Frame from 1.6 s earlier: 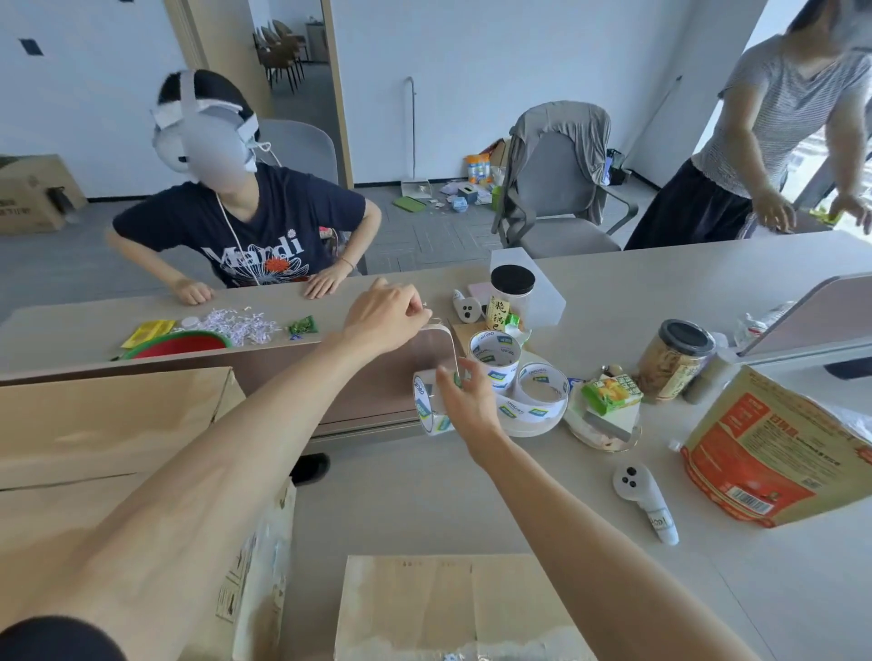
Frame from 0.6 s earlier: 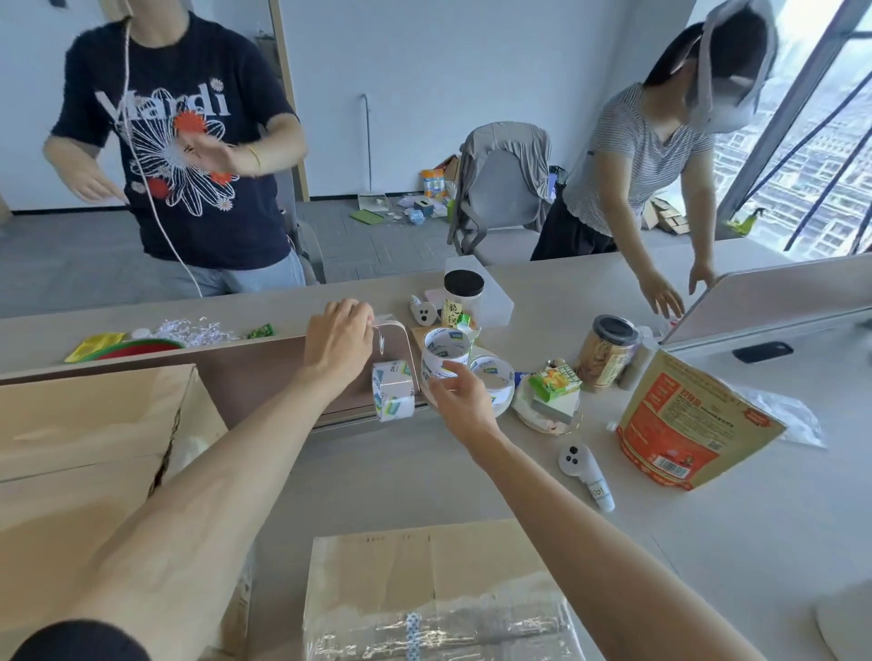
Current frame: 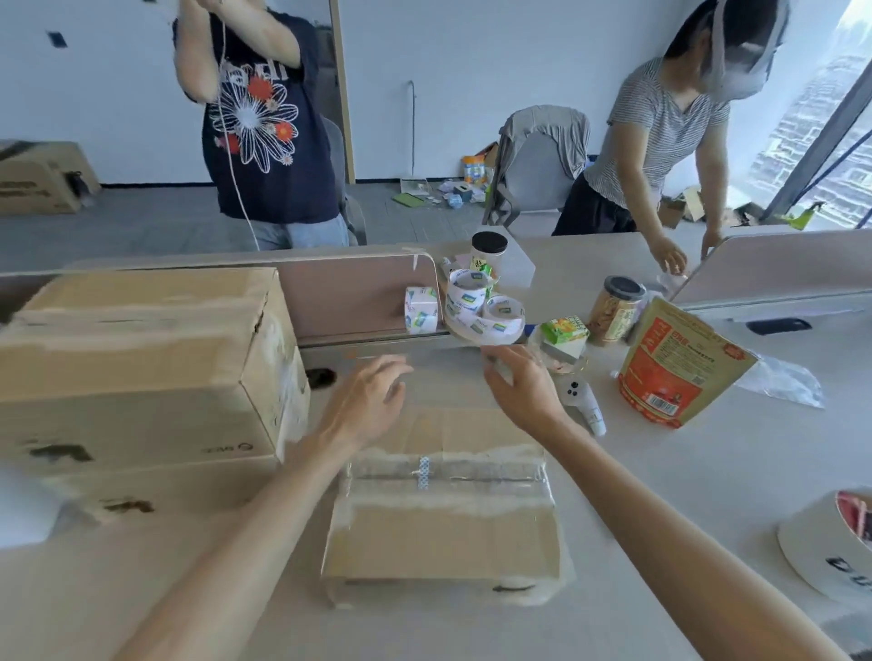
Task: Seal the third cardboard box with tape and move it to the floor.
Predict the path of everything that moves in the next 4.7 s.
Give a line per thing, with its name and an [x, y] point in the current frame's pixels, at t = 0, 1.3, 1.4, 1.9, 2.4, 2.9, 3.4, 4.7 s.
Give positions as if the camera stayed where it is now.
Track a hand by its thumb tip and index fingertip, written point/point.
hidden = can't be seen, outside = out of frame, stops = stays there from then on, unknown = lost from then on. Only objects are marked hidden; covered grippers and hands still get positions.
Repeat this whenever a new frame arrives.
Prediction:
brown PICO cardboard box: [446, 502] [458, 487] [454, 492] [426, 555] outside hidden hidden outside
left hand: [399, 380]/[411, 368] [365, 612]/[343, 552] [366, 606]/[343, 556] outside outside unknown
right hand: [489, 371]/[483, 354] [519, 601]/[528, 580] [518, 607]/[524, 587] outside/[555, 636] outside unknown

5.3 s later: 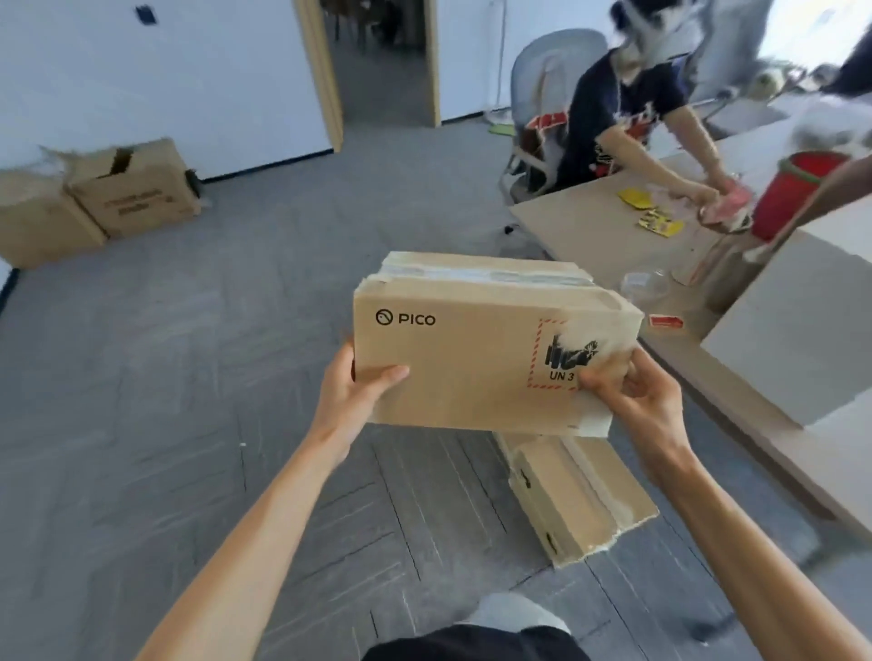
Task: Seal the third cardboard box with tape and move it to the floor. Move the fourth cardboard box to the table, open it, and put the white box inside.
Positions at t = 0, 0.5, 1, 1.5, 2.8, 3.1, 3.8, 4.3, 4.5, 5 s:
brown PICO cardboard box: [493, 345] [619, 386] [602, 415] [596, 457] [593, 474] [599, 460] stops
left hand: [409, 367]/[389, 340] [540, 345]/[541, 313] [539, 352]/[556, 329] [541, 426]/[551, 406] [531, 457]/[538, 429] [516, 450]/[527, 428] [513, 516]/[546, 517] outside outside outside
right hand: [581, 373]/[594, 364] [684, 442]/[716, 426] [610, 456]/[647, 450] [594, 498]/[614, 494] [575, 528]/[593, 533] [571, 538]/[595, 542] outside outside outside outside

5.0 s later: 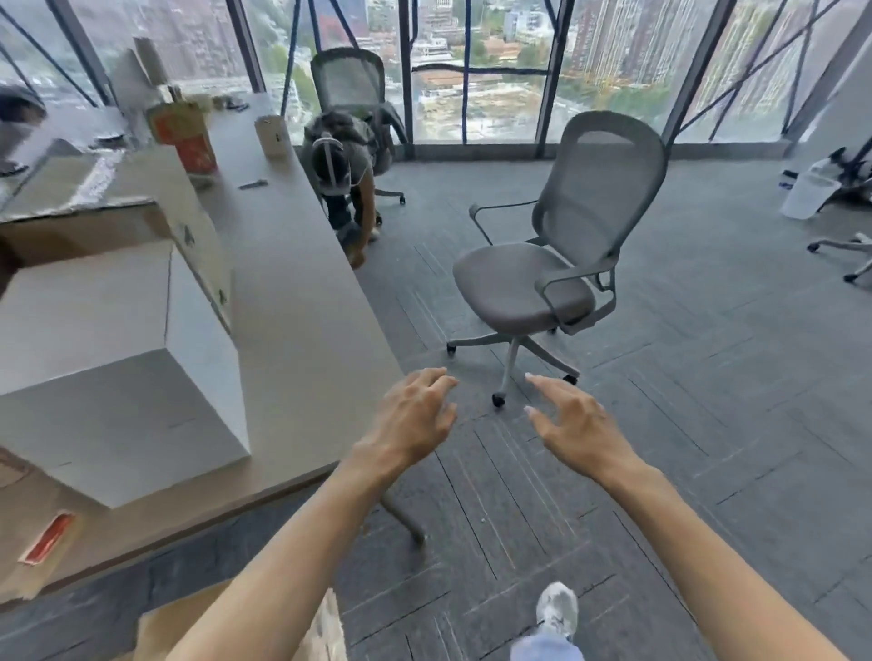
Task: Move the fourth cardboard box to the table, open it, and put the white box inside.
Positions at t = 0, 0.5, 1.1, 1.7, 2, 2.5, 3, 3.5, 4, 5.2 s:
brown PICO cardboard box: [109, 204] [109, 204] [109, 204] [109, 204] [109, 204] [132, 195] [196, 140] [257, 173] [262, 168] [273, 185]
left hand: [452, 401]/[456, 376] [426, 269]/[424, 261] [315, 223]/[293, 217] [218, 207]/[186, 213] [188, 208]/[151, 221] [182, 196]/[151, 199] [245, 144]/[222, 142] [293, 180]/[275, 185] [264, 167]/[252, 167] [280, 169]/[271, 176]
right hand: [530, 408]/[529, 373] [476, 250]/[465, 232] [352, 194]/[335, 178] [232, 175]/[205, 155] [191, 169]/[163, 149] [187, 162]/[169, 151] [239, 122]/[229, 112] [274, 133]/[281, 148] [255, 110]/[256, 130] [278, 151]/[267, 166]

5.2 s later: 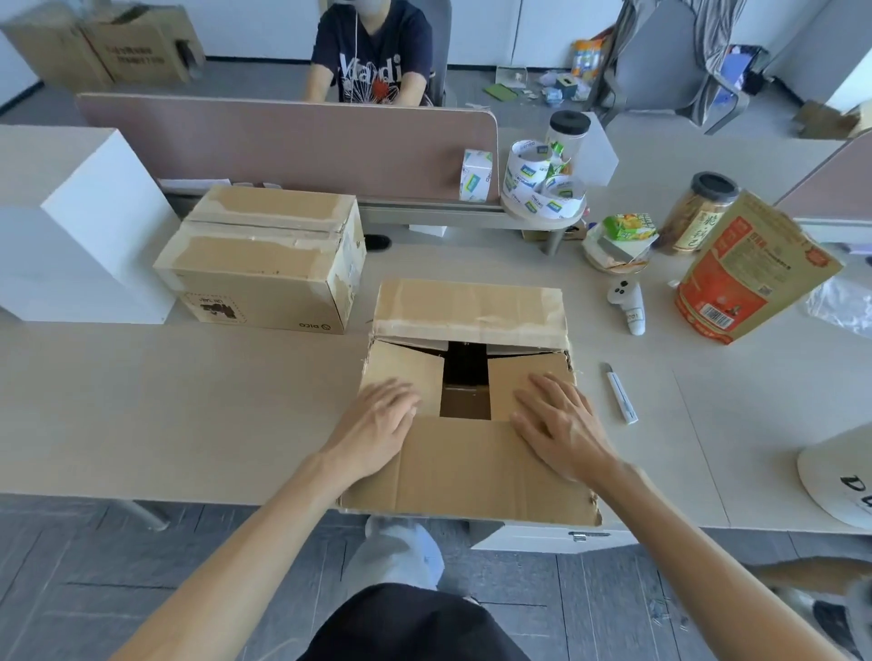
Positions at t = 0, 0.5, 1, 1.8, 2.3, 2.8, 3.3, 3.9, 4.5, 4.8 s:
brown PICO cardboard box: [467, 402] [473, 409] [477, 402] [470, 377] [482, 368] [489, 367] [481, 364] [474, 363] [468, 360] [467, 338]
left hand: [409, 401]/[420, 386] [417, 319]/[423, 299] [455, 348]/[458, 348] [341, 317]/[340, 310] [446, 379]/[447, 376] [450, 358]/[444, 354] [314, 360]/[319, 354] [369, 364]/[367, 331] [365, 383]/[364, 349] [285, 392]/[296, 367]
right hand: [516, 413]/[517, 394] [524, 324]/[536, 288] [500, 313]/[508, 304] [477, 363]/[471, 346] [548, 320]/[530, 314] [582, 370]/[579, 356] [549, 378]/[542, 350] [577, 394]/[550, 361] [494, 381]/[478, 358] [410, 375]/[391, 354]

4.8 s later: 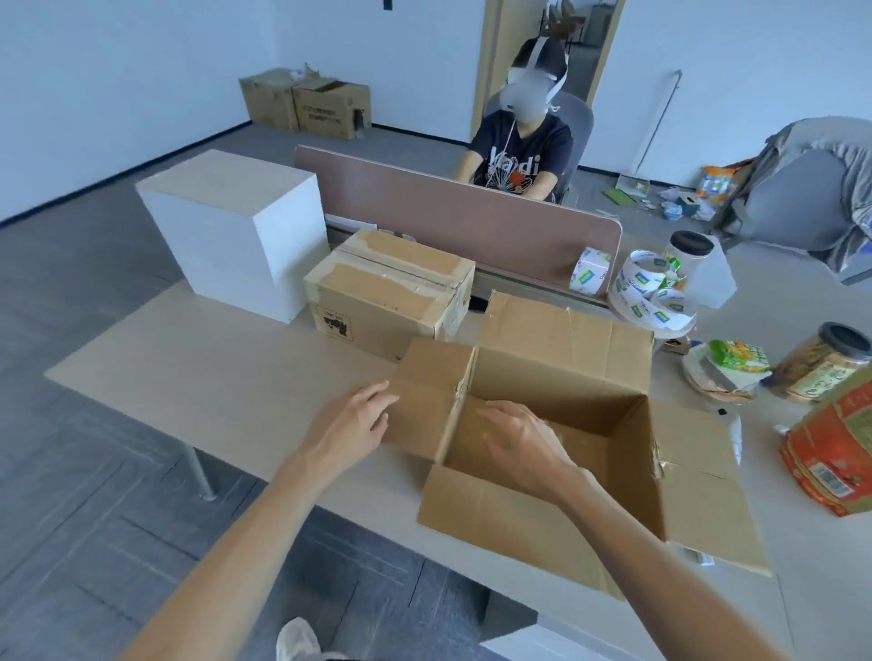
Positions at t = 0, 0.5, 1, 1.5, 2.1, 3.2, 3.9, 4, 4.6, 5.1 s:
white box: [234, 211] [234, 211] [234, 211] [236, 210] [226, 180] [529, 369] [572, 388] [572, 388] [560, 414] [550, 430]
left hand: [383, 412]/[396, 393] [156, 367]/[164, 337] [130, 264]/[132, 232] [152, 212]/[153, 190] [140, 183]/[150, 147] [390, 341]/[433, 274] [493, 402]/[486, 361] [496, 414]/[484, 373] [490, 445]/[469, 403] [450, 409]/[442, 387]
right hand: [492, 432]/[478, 407] [260, 346]/[257, 331] [235, 259]/[258, 235] [238, 233]/[268, 223] [198, 203]/[214, 189] [466, 462]/[541, 459] [632, 464]/[658, 441] [638, 470]/[662, 445] [641, 495]/[652, 477] [637, 478]/[637, 457]

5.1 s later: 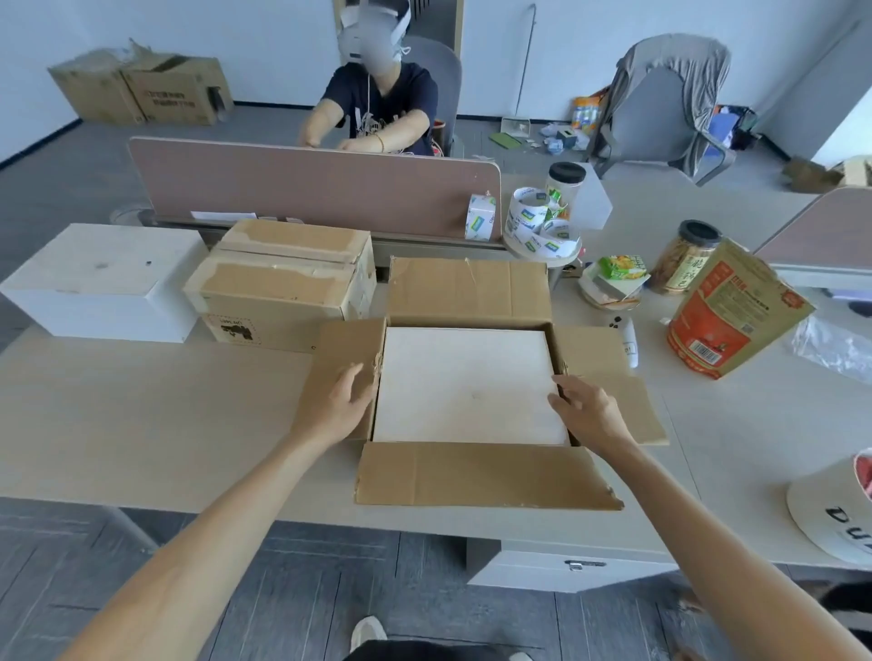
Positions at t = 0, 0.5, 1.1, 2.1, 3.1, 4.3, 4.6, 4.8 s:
brown PICO cardboard box: [473, 402] [470, 393] [479, 392] [493, 391] [471, 369] [473, 394] [469, 383] [467, 365]
left hand: [372, 384]/[361, 365] [319, 356]/[312, 345] [422, 361]/[434, 374] [438, 432]/[423, 420] [395, 300]/[383, 291] [433, 355]/[430, 339] [433, 347]/[436, 326] [435, 329]/[437, 311]
right hand: [552, 398]/[550, 380] [610, 375]/[608, 356] [610, 364]/[609, 357] [516, 433]/[505, 394] [547, 292]/[545, 307] [492, 360]/[502, 346] [493, 350]/[504, 336] [492, 337]/[504, 323]

